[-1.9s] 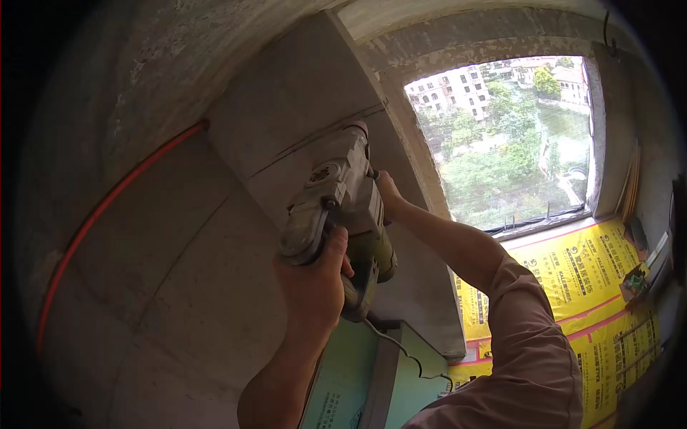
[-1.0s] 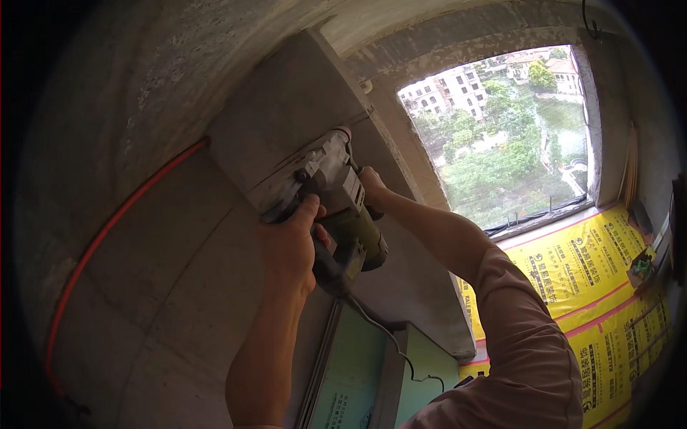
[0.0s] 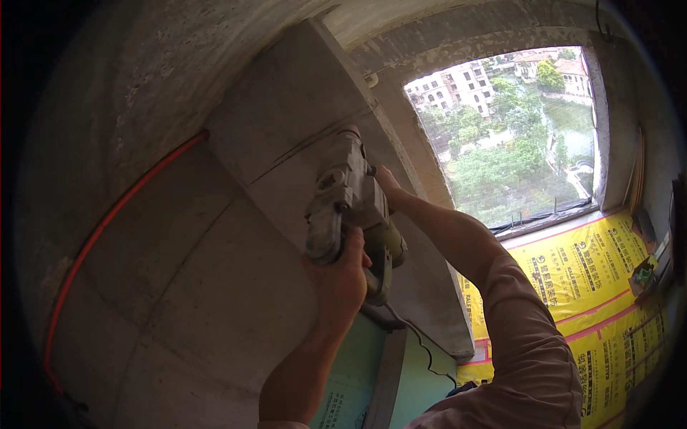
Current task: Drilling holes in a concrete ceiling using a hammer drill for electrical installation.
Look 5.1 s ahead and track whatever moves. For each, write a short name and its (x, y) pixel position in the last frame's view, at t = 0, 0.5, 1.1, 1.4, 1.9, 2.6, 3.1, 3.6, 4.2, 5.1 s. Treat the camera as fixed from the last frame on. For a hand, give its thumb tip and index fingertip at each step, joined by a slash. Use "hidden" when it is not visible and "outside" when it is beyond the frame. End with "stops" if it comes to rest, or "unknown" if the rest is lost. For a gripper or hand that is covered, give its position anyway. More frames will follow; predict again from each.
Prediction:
green and grey hammer drill: (352, 209) (338, 209) (342, 205) (343, 203) (339, 205) (335, 209) (335, 209) (336, 213) (345, 205) (348, 201)
left hand: (358, 228)/(355, 234) (317, 223)/(316, 228) (325, 217)/(322, 218) (330, 215)/(329, 218) (330, 222)/(329, 226) (322, 225)/(321, 226) (323, 224)/(325, 233) (317, 229)/(318, 237) (329, 225)/(330, 228) (321, 219)/(324, 228)
right hand: (356, 185)/(363, 180) (349, 190)/(359, 186) (348, 191)/(359, 184) (348, 191)/(358, 183) (346, 190)/(353, 183) (343, 193)/(352, 186) (343, 192)/(352, 185) (349, 189)/(357, 183) (356, 191)/(365, 180) (369, 189)/(370, 181)

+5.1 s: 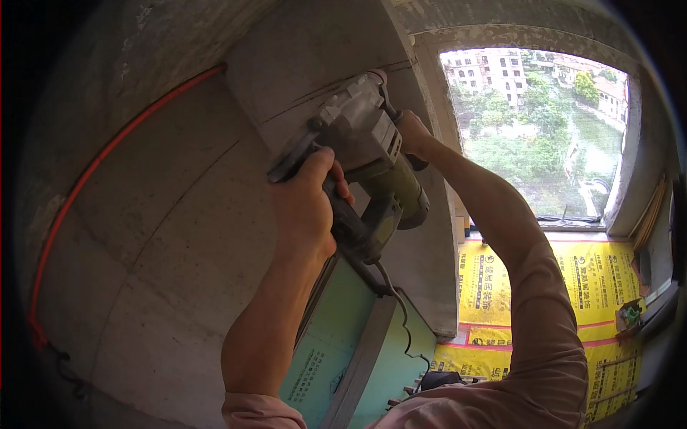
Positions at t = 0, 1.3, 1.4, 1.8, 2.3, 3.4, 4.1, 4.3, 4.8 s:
left hand: (328, 153)/(331, 164) (347, 125)/(345, 127) (347, 134)/(344, 137) (324, 140)/(325, 148) (346, 146)/(348, 148) (355, 134)/(356, 140) (358, 138)/(356, 143) (349, 129)/(348, 133) (331, 128)/(332, 137)
right hand: (387, 140)/(389, 132) (382, 133)/(387, 130) (382, 137)/(388, 133) (384, 137)/(390, 134) (376, 140)/(379, 129) (369, 134)/(376, 126) (366, 133)/(371, 126) (368, 137)/(372, 130) (380, 126)/(388, 132)

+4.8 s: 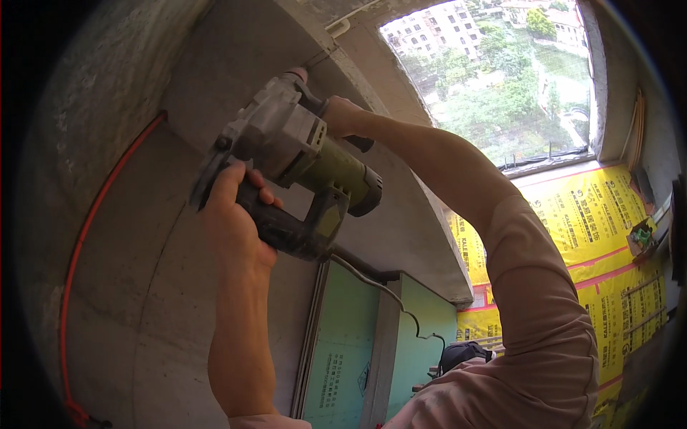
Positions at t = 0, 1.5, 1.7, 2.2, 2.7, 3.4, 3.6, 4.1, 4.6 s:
green and grey hammer drill: (286, 150) (344, 291) (375, 338) (383, 404) (375, 414) (367, 418) (366, 419) (361, 417) (350, 400)
left hand: (240, 165)/(245, 173) (345, 362)/(337, 352) (385, 392)/(378, 382) unknown
right hand: (318, 127)/(329, 131) (358, 245)/(359, 240) (388, 304)/(387, 296) (384, 373)/(376, 367) (378, 381)/(371, 373) (369, 383)/(362, 375) (369, 384)/(361, 375) (367, 385)/(358, 375) (353, 363)/(347, 356)

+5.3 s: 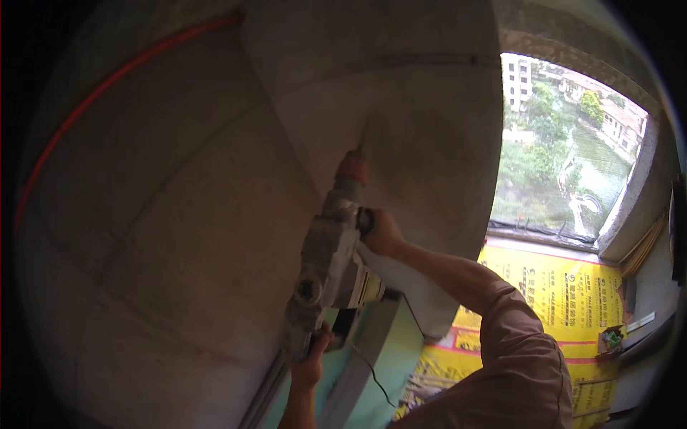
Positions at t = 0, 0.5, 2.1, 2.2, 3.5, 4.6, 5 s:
green and grey hammer drill: (333, 266) (350, 324) (275, 309) (274, 302) (270, 162) (300, 156) (295, 160)
left hand: (327, 335)/(318, 322) (338, 374)/(326, 363) (211, 327)/(221, 312) (213, 321)/(222, 307) (206, 180)/(211, 183) (240, 181)/(241, 186) (233, 183)/(236, 186)
right hand: (354, 232)/(357, 216) (359, 294)/(360, 276) (290, 236)/(294, 237) (294, 234)/(298, 236) (306, 139)/(321, 136) (328, 132)/(341, 130) (328, 139)/(340, 132)

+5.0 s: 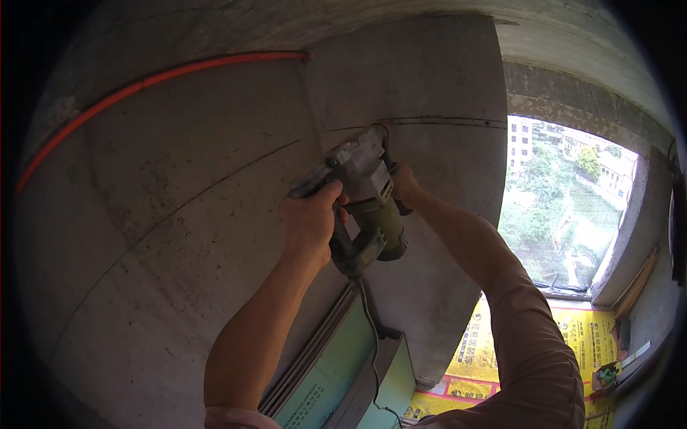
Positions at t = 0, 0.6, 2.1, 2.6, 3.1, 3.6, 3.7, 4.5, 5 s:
green and grey hammer drill: (362, 188) (359, 186) (366, 186) (372, 187) (370, 186) (380, 175) (377, 166) (374, 180) (383, 179)
left hand: (340, 185)/(340, 189) (331, 177)/(333, 185) (345, 190)/(348, 197) (349, 189)/(352, 197) (342, 192)/(346, 199) (349, 160)/(354, 167) (346, 151)/(350, 156) (345, 174)/(350, 181) (358, 172)/(364, 178)
right hand: (377, 180)/(385, 176) (386, 181)/(388, 182) (390, 183)/(394, 176) (389, 183)/(394, 175) (392, 180)/(397, 174) (386, 175)/(388, 169) (386, 171)/(386, 166) (397, 175)/(400, 170) (393, 177)/(397, 169)

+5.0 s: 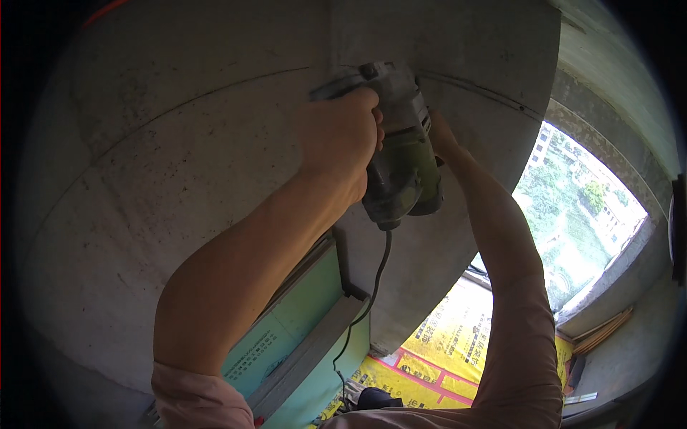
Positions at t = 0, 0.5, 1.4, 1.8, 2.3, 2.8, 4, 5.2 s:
green and grey hammer drill: (399, 123) (404, 129) (399, 126) (388, 126) (394, 119) (395, 111) (352, 352) (284, 118)
left hand: (375, 99)/(380, 107) (378, 112)/(382, 120) (380, 105)/(385, 114) (366, 109)/(369, 117) (372, 94)/(376, 103) (374, 78)/(376, 86) (327, 371)/(327, 364) (240, 116)/(242, 121)
right hand: (409, 127)/(415, 120) (410, 130)/(414, 123) (404, 127)/(409, 119) (400, 127)/(404, 121) (404, 125)/(410, 119) (408, 117)/(415, 115) (369, 348)/(371, 349) (314, 111)/(330, 112)

